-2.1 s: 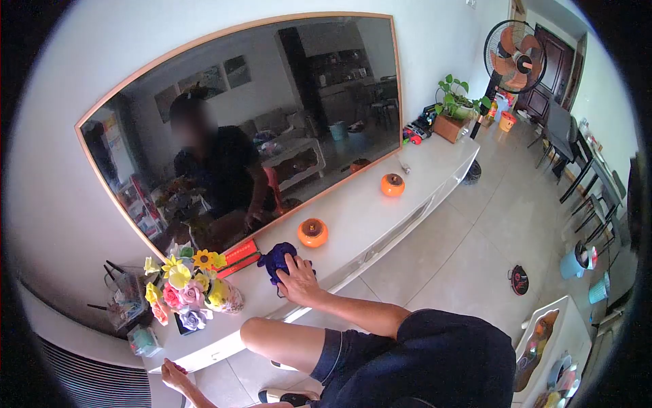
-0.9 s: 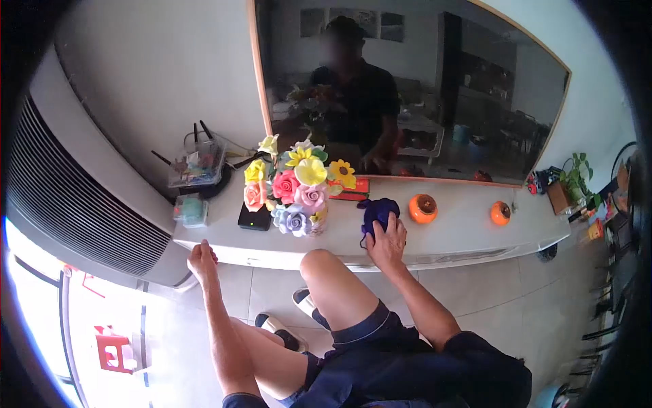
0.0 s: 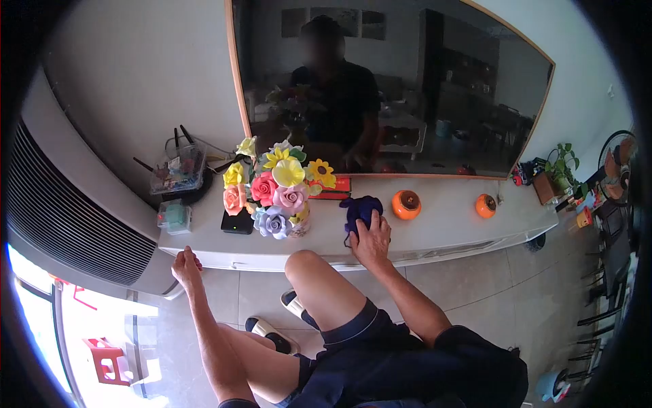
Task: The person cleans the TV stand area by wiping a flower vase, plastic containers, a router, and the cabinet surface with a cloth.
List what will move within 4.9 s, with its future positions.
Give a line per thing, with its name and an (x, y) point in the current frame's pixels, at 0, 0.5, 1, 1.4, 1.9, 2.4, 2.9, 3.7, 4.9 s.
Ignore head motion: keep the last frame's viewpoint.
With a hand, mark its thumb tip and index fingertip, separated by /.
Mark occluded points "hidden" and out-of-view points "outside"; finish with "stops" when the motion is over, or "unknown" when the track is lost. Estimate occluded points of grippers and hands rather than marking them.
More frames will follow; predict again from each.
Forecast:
purple cloth: (362, 212) (362, 212) (366, 200) (362, 190) (353, 212) (282, 268) (240, 222) (225, 215) (249, 218)
left hand: (186, 245)/(194, 257) (184, 246)/(193, 257) (180, 249)/(189, 262) (181, 250)/(190, 260) (185, 247)/(190, 253) (193, 248)/(196, 252) (212, 237)/(214, 239) (221, 229)/(223, 227) (223, 226)/(223, 225)
right hand: (354, 235)/(360, 221) (355, 233)/(361, 222) (362, 205)/(370, 199) (354, 192)/(360, 184) (355, 227)/(355, 213) (286, 275)/(280, 261) (238, 226)/(236, 213) (225, 214)/(224, 205) (245, 220)/(248, 214)

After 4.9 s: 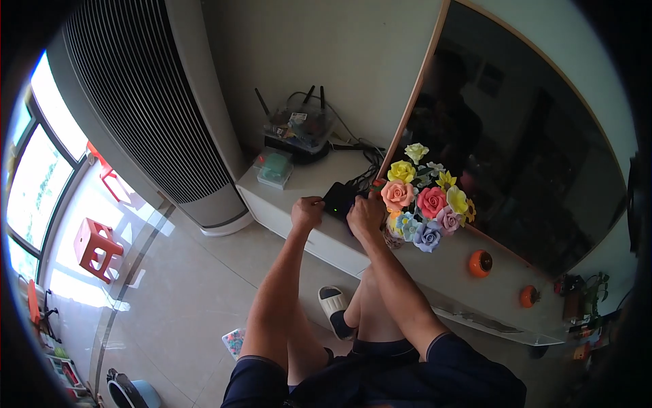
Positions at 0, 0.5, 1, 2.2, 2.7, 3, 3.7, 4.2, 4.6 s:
purple cloth: (357, 209) (330, 192) (347, 219) (311, 219) (327, 221) (336, 225) (302, 221) (316, 183) (330, 186)
left hand: (323, 203)/(321, 201) (320, 203)/(321, 202) (311, 204)/(319, 199) (309, 211)/(300, 199) (327, 216)/(315, 204) (339, 225)/(328, 212) (300, 211)/(306, 202) (321, 177)/(318, 164) (331, 183)/(328, 171)
right hand: (353, 209)/(357, 205) (330, 194)/(330, 188) (344, 222)/(346, 218) (357, 219)/(353, 198) (355, 222)/(352, 201) (349, 217)/(351, 202) (355, 211)/(351, 214) (333, 220)/(340, 207) (341, 219)/(347, 205)

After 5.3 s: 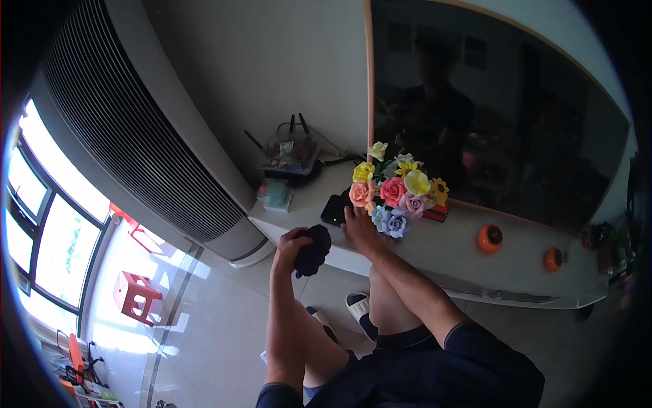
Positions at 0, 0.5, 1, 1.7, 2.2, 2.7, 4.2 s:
purple cloth: (312, 250) (339, 259) (349, 202) (345, 247) (319, 222) (337, 170) (290, 201)
clear plastic box with teal contents: (275, 196) (275, 196) (275, 196) (275, 196) (275, 196) (275, 196) (226, 213)
left hand: (311, 240)/(311, 230) (324, 232)/(322, 232) (338, 225)/(327, 205) (327, 222)/(324, 205) (291, 219)/(288, 213) (269, 220)/(265, 215) (239, 218)/(206, 222)
right hand: (342, 225)/(348, 207) (339, 251)/(340, 237) (347, 212)/(350, 200) (344, 243)/(343, 228) (322, 211)/(322, 200) (324, 183)/(335, 170) (280, 222)/(275, 200)

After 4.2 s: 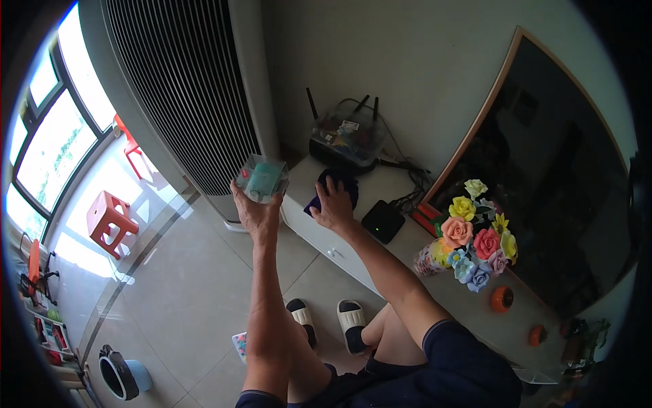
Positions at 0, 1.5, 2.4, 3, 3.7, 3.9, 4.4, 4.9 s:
purple cloth: (336, 190) (332, 188) (330, 191) (318, 176) (327, 223) (332, 227) stops
clear plastic box with teal contents: (262, 178) (273, 178) (276, 181) (269, 179) (282, 175) (293, 174) (303, 172) (311, 171)
left hand: (277, 191)/(231, 181) (283, 190)/(248, 175) (286, 194)/(245, 180) (278, 192)/(236, 176) (290, 187)/(254, 173) (302, 188)/(268, 170) (311, 189)/(277, 169) (315, 192)/(290, 168)
right hand: (315, 209)/(319, 182) (329, 207)/(328, 194) (321, 209)/(318, 197) (299, 189)/(296, 178) (333, 254)/(325, 247) (337, 258)/(329, 251) stops

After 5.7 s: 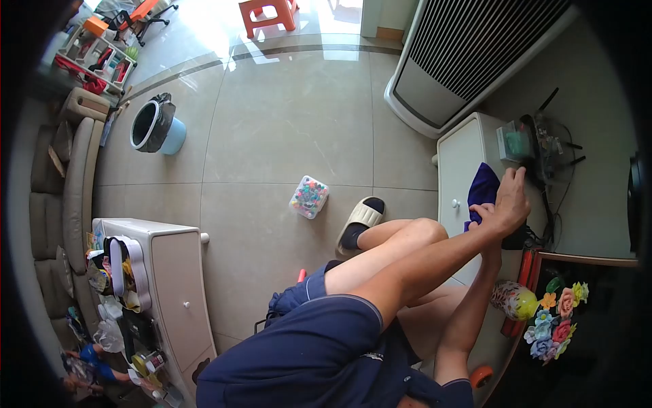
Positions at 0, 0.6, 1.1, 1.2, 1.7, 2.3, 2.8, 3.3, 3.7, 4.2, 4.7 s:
purple cloth: (484, 191) (492, 205) (493, 199) (492, 199) (495, 198) (492, 201) (491, 199) (493, 201) (496, 202) (492, 208) (479, 243)
clear plastic container of colorful beads: (309, 197) (309, 197) (309, 197) (309, 197) (309, 197) (309, 197) (313, 196) (321, 187) (394, 156) (544, 160) (548, 164)
left hand: (519, 194)/(521, 168) (500, 174)/(502, 152) (518, 163)/(529, 124) (513, 159)/(528, 126) (510, 144)/(524, 116) (425, 136)/(418, 96) (321, 213)/(300, 183) (322, 198)/(302, 174) (389, 169)/(377, 128) (527, 178)/(543, 138) (536, 178)/(553, 151)
right hand: (467, 224)/(473, 208) (474, 223)/(474, 209) (474, 223)/(472, 210) (473, 224)/(472, 210) (477, 225)/(473, 210) (476, 226)/(474, 211) (477, 224)/(476, 210) (474, 225)/(473, 213) (477, 227)/(474, 214) (470, 226)/(469, 222) (457, 236)/(456, 229)

